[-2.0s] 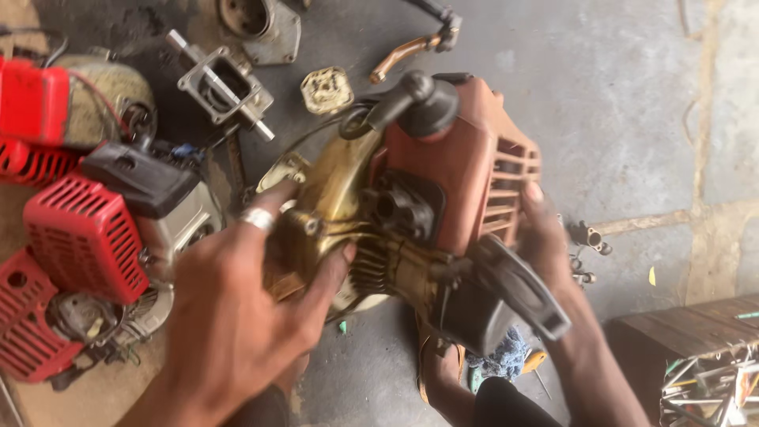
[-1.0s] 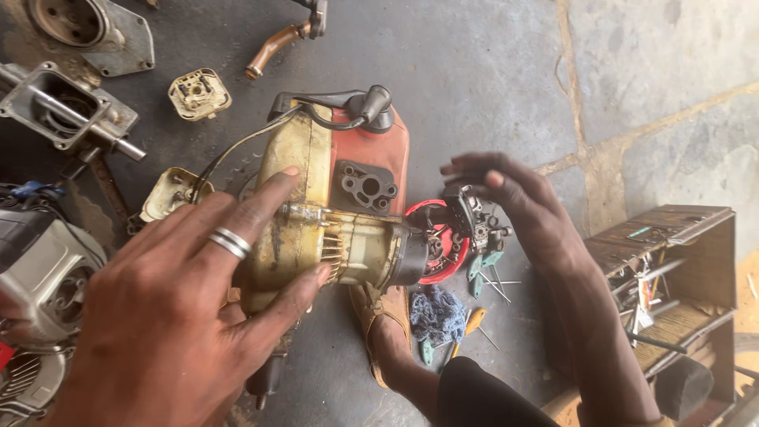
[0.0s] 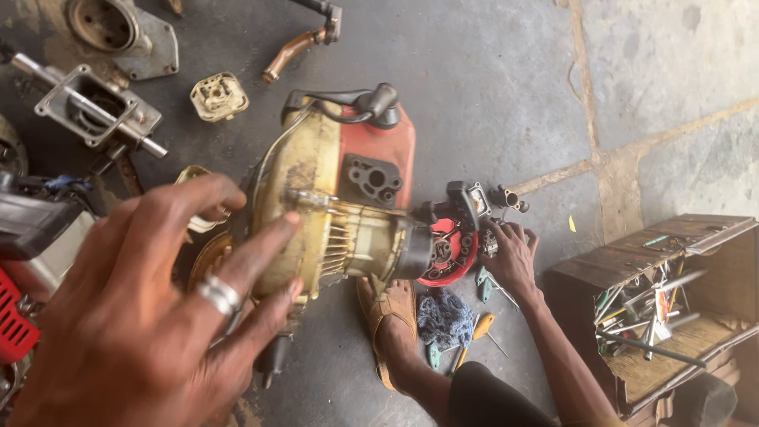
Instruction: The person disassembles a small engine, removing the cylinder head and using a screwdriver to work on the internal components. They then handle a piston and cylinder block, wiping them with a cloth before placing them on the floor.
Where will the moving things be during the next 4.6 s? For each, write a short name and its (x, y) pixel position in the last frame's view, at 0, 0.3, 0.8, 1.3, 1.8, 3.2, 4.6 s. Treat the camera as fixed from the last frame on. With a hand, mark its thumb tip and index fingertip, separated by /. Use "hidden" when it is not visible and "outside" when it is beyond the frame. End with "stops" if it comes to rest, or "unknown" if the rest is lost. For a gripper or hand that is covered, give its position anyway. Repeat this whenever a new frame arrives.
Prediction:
small metal carburetor: (491, 242) (513, 245) (401, 346) (141, 352) (91, 309) hidden (42, 353)
cream plastic air filter base plate: (218, 97) (218, 97) (218, 97) (218, 97) (218, 97) (232, 101) (251, 343)
left hand: (281, 309)/(273, 228) (309, 348)/(315, 287) (234, 403)/(253, 356) (141, 323)/(175, 289) (111, 282)/(136, 276) (179, 123)/(166, 125) (69, 355)/(72, 317)
right hand: (477, 255)/(482, 215) (494, 254)/(521, 223) (395, 376)/(374, 328) (218, 385)/(204, 348) (245, 375)/(235, 342) (323, 354)/(319, 327) (123, 396)/(116, 352)

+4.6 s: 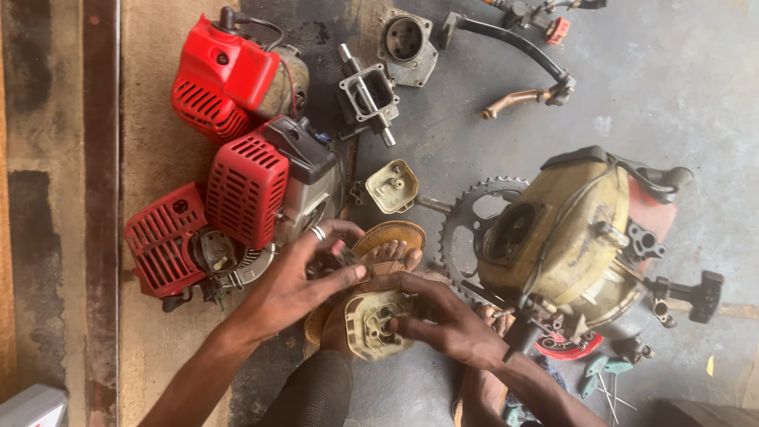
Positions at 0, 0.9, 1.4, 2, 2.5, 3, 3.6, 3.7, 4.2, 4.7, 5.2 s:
small metal carburetor: (336, 263) (417, 310) (422, 314) (404, 299) (432, 330) (448, 341) (446, 342) (446, 342) (448, 334) (456, 338) (452, 341)
cream plastic air filter base plate: (379, 325) (449, 388) (466, 403) (470, 405) (493, 399) (501, 397) (488, 385) (488, 385) (480, 377) stops
left hand: (359, 275)/(355, 245) (398, 328)/(421, 271) (417, 353)/(438, 296) (413, 328)/(418, 276) (436, 369)/(453, 325) (451, 377)/(476, 328) (448, 367)/(471, 323) (449, 364)/(470, 322) (450, 356)/(466, 317) (448, 333)/(472, 318) (445, 334)/(468, 320)
right hand: (389, 329)/(372, 288) (478, 393)/(471, 348) (481, 406)/(478, 372) (485, 412)/(478, 390) (501, 399)/(497, 380) (509, 389)/(506, 368) (493, 385)/(483, 358) (492, 382)/(482, 353) (493, 376)/(486, 344) (495, 374)/(489, 342) (498, 377)/(492, 346)

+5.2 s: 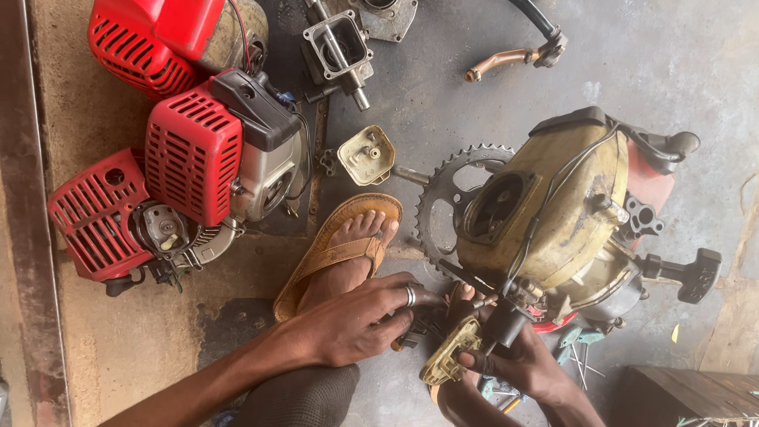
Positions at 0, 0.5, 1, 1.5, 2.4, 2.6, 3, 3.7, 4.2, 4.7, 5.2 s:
small metal carburetor: (417, 325) (414, 319) (421, 311) (427, 306) (438, 296) (440, 305) (451, 305) (452, 305) (420, 302) (494, 293) (588, 282)
cream plastic air filter base plate: (451, 352) (447, 349) (436, 346) (430, 313) (438, 321) (438, 328) (436, 329) (454, 330) (446, 330) outside outside
left hand: (410, 319)/(437, 302) (417, 317)/(432, 308) (434, 340)/(438, 299) (431, 317)/(438, 292) (426, 362)/(452, 276) (423, 367)/(444, 278) (422, 360)/(424, 288) (413, 353)/(426, 301) (429, 347)/(428, 295) outside/(577, 425) outside
right hand: (468, 359)/(462, 327) (465, 355)/(466, 319) (449, 357)/(446, 324) (466, 338)/(459, 313) (451, 340)/(452, 312) (464, 336)/(461, 306) (464, 329)/(473, 302) (463, 330)/(477, 300) (465, 358)/(464, 320) outside/(590, 424) outside

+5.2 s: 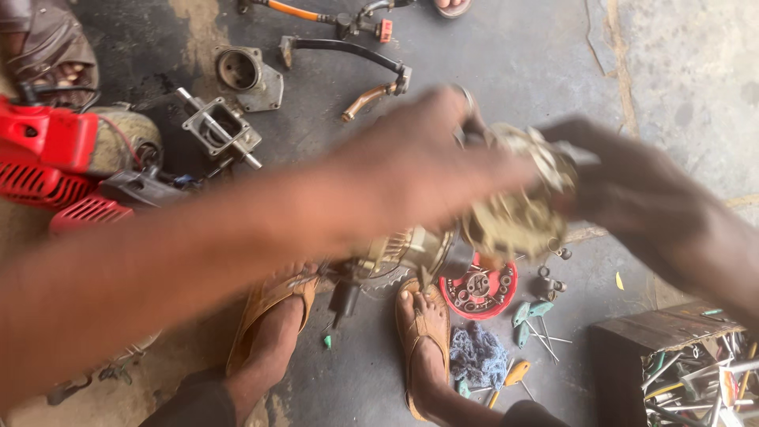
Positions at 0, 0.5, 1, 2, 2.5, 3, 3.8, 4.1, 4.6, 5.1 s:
small engine with yellowed housing and faded red cover: (397, 237) (397, 237) (397, 237) (397, 212) (390, 212) (392, 210) (401, 208) (395, 212) (388, 217) (401, 230)
small metal carburetor: (369, 237) (428, 196) (439, 199) (457, 212) (464, 217) (469, 214) (481, 205) (477, 205) (473, 206) hidden
cream plastic air filter base plate: (519, 196) (449, 156) (456, 157) (478, 165) (478, 168) (486, 168) (505, 172) (503, 179) (498, 185) (489, 164)
left hand: (519, 172)/(472, 167) (448, 114)/(429, 127) (476, 149)/(452, 153) (467, 193)/(450, 190) (465, 189)/(449, 186) (465, 185)/(449, 180) (487, 115)/(471, 112) (480, 127)/(459, 89) (474, 155)/(446, 119) (460, 190)/(452, 142)
right hand: (563, 216)/(540, 181) (489, 151)/(465, 145) (490, 153)/(463, 140) (414, 296)/(409, 290) (403, 299)/(412, 289) (396, 296)/(415, 285) (531, 162)/(518, 138) (532, 162)/(522, 146) (520, 158)/(514, 145) (502, 172)/(498, 146)

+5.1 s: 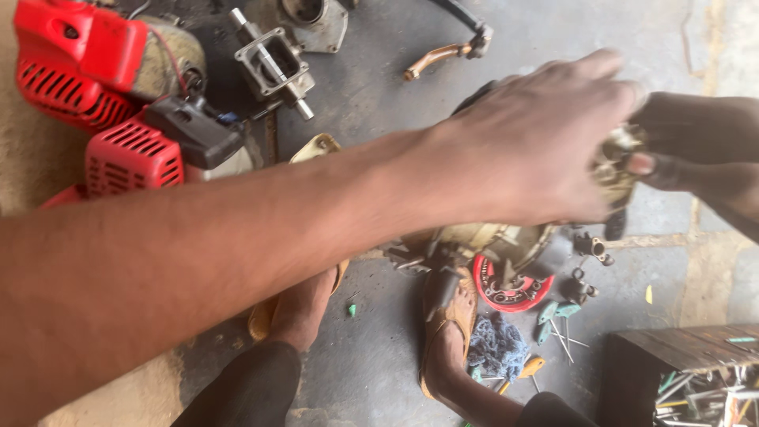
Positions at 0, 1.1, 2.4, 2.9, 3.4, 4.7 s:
small engine with yellowed housing and faded red cover: (504, 231) (498, 237) (485, 237) (497, 231) (495, 221) (485, 241)
cream plastic air filter base plate: (614, 166) (584, 170) (579, 173) (592, 171) (587, 168) (576, 191)
left hand: (599, 198)/(596, 135) (577, 229)/(616, 114) (574, 254)/(619, 125) (594, 238)/(618, 119) (588, 239)/(612, 114) (574, 261)/(583, 152)
right hand: (617, 176)/(605, 142) (628, 180)/(640, 154) (625, 184)/(617, 164) (623, 155)/(600, 137) (598, 165)/(590, 131) (633, 197)/(582, 157)

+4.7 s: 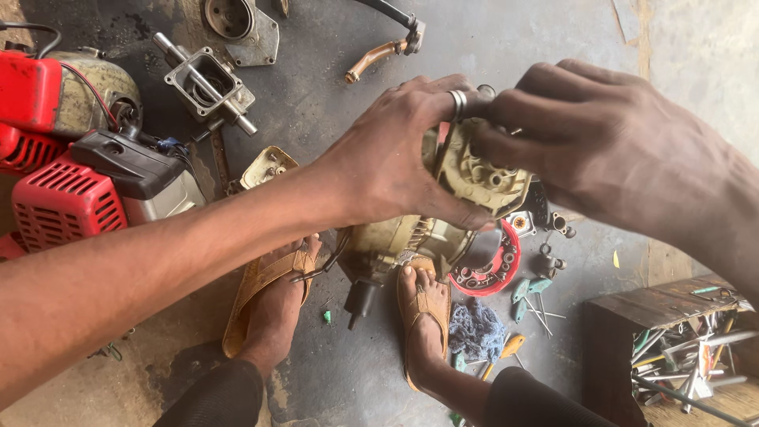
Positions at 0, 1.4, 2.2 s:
small engine with yellowed housing and faded red cover: (409, 225) (428, 237) (416, 230)
left hand: (487, 232)/(484, 132) (480, 242)/(522, 143) (487, 241)/(518, 143)
right hand: (536, 167)/(483, 137) (565, 275)/(568, 263) outside

